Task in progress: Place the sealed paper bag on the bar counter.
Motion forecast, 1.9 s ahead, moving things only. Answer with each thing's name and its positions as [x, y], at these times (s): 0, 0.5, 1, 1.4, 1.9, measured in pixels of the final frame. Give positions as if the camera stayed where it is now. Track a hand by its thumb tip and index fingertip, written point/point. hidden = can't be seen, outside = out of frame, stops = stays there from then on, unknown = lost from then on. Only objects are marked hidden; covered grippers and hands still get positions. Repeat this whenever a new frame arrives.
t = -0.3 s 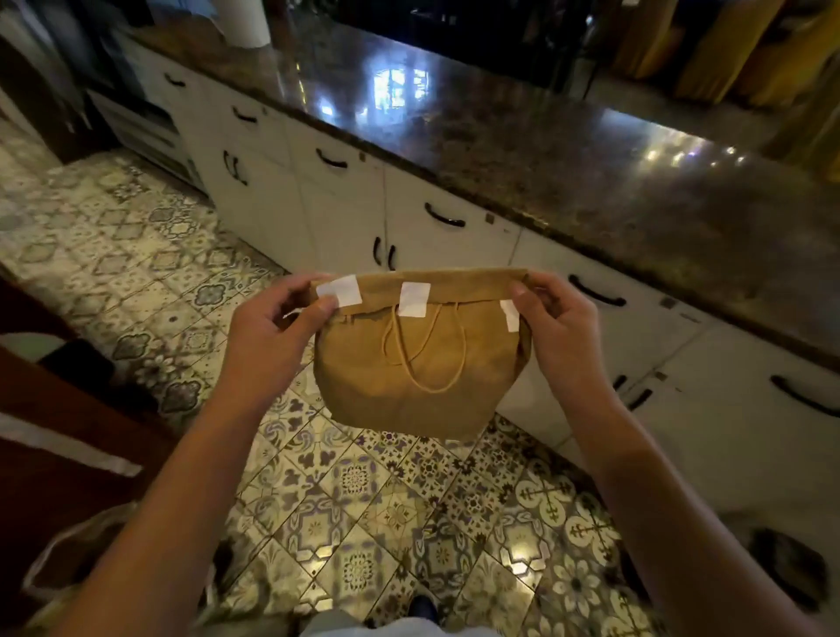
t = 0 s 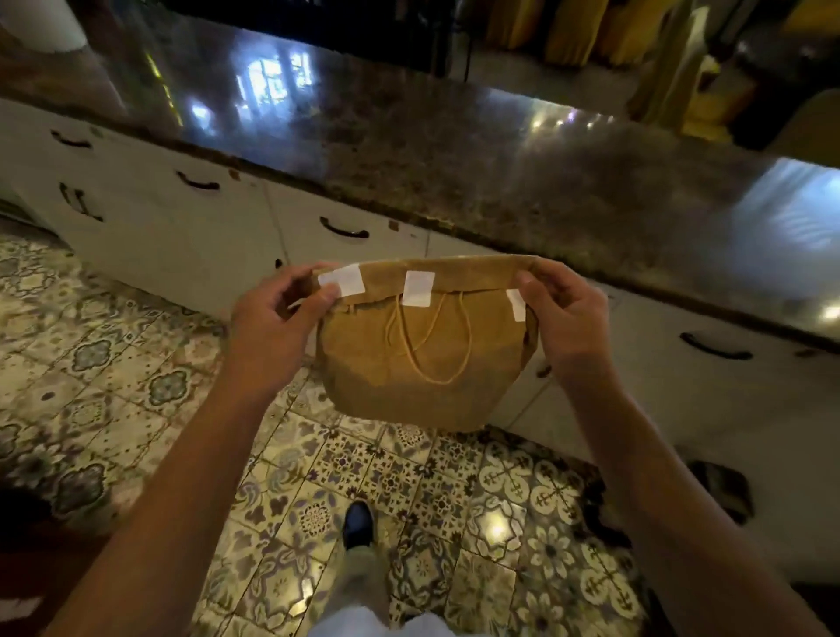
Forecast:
sealed brown paper bag: [427, 341] [495, 207] [583, 147] [643, 112] [641, 106]
left hand: [330, 285]/[331, 260] [438, 130]/[449, 112] [539, 74]/[542, 65] [604, 43]/[602, 40] [609, 50]/[605, 48]
right hand: [525, 273]/[517, 261] [608, 169]/[603, 153] [688, 110]/[685, 98] [737, 66]/[734, 56] [720, 69]/[716, 65]

